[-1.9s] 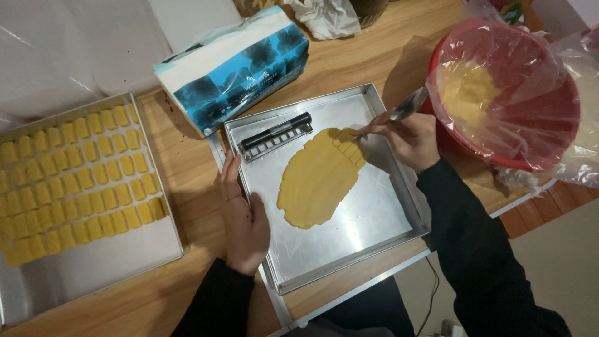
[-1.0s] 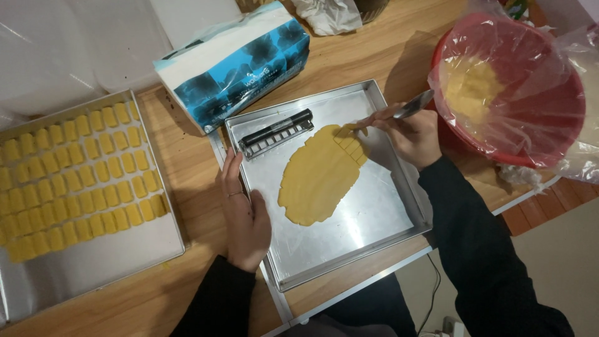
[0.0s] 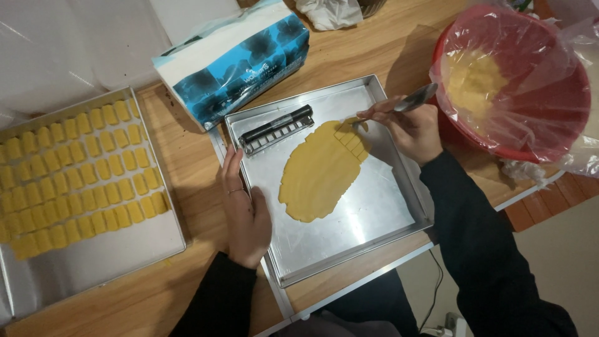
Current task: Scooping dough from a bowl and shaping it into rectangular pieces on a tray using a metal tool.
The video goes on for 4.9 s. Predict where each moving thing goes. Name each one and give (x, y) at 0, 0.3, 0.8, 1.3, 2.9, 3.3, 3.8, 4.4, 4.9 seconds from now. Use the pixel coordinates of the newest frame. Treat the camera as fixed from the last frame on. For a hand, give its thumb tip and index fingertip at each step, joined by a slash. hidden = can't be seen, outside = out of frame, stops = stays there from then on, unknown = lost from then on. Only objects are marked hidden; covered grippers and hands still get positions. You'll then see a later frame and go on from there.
metal spoon: (395, 109) (393, 109) (392, 110) (407, 108) (393, 89) (393, 93) (400, 99) (404, 99) (406, 99)
left hand: (253, 191)/(240, 148) (253, 191)/(241, 149) (254, 191)/(241, 150) (258, 184)/(235, 150) outside outside outside outside outside
right hand: (371, 112)/(370, 114) (367, 117)/(368, 117) (371, 113)/(369, 116) (384, 103)/(390, 105) (404, 94)/(399, 96) (397, 90)/(401, 104) (396, 96)/(397, 99) (397, 94)/(399, 101) (395, 99)/(397, 103)

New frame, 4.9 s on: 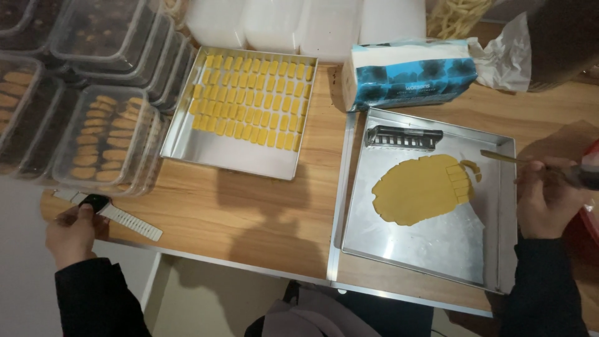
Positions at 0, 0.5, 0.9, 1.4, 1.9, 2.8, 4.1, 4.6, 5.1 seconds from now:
metal spoon: (543, 166) (553, 163) (562, 162) (553, 160) (552, 160) (554, 158) (549, 161) (551, 159) (555, 162)
smartwatch with white strap: (95, 203) (102, 214) hidden hidden hidden hidden hidden (121, 194) (121, 194)
left hand: (85, 206)/(84, 209) (123, 176)/(118, 172) (329, 161)/(321, 142) (363, 170)/(393, 134) (361, 166)/(389, 136) (364, 164)/(387, 134) (378, 162)/(389, 136) unknown
right hand: (532, 160)/(530, 165) (549, 155)/(519, 175) (550, 155)/(540, 174) (542, 158)/(534, 170) (544, 156)/(529, 169) (549, 154)/(528, 168) (549, 155)/(533, 164) (553, 154)/(541, 166) (556, 155)/(542, 165)

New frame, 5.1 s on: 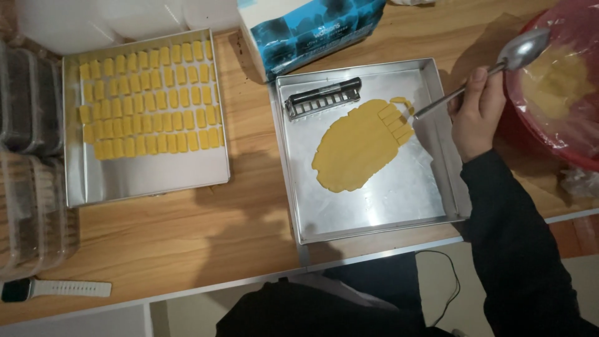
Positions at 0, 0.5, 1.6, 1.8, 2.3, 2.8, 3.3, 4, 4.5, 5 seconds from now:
metal spoon: (480, 79) (478, 78) (468, 80) (468, 83) (468, 84) (465, 86) (465, 85) (466, 86) (462, 88) (454, 89)
square metal tray with flattened dough: (369, 151) (369, 151) (362, 151) (362, 151) (361, 151) (361, 151) (360, 151) (358, 152) (354, 154) (345, 156)
left hand: (517, 158)/(518, 148) outside (285, 134)/(292, 95) (285, 136)/(290, 94) (284, 138)/(288, 93) (283, 138)/(287, 94) (283, 137)/(288, 94) (280, 136)/(283, 93) (276, 141)/(277, 95) (269, 153)/(268, 97)
right hand: (480, 70)/(470, 85) (477, 71)/(466, 84) (465, 74)/(451, 89) (464, 76)/(449, 91) (463, 78)/(449, 92) (460, 79)/(448, 93) (458, 79)/(448, 89) (466, 79)/(451, 92) (461, 81)/(445, 94) (453, 83)/(440, 95)

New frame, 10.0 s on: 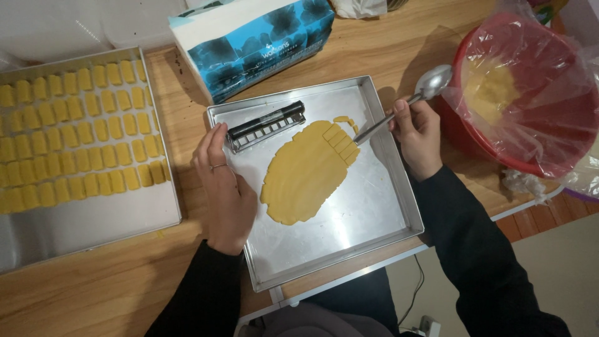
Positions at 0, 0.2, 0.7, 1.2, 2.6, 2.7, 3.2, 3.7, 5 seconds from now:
right hand: (399, 100)/(391, 110) (399, 99)/(389, 110) (399, 100)/(391, 109) (398, 100)/(390, 109) (397, 100)/(389, 112) (396, 100)/(388, 112) (393, 102)/(386, 111) (390, 103)/(384, 116) (387, 104)/(381, 120)

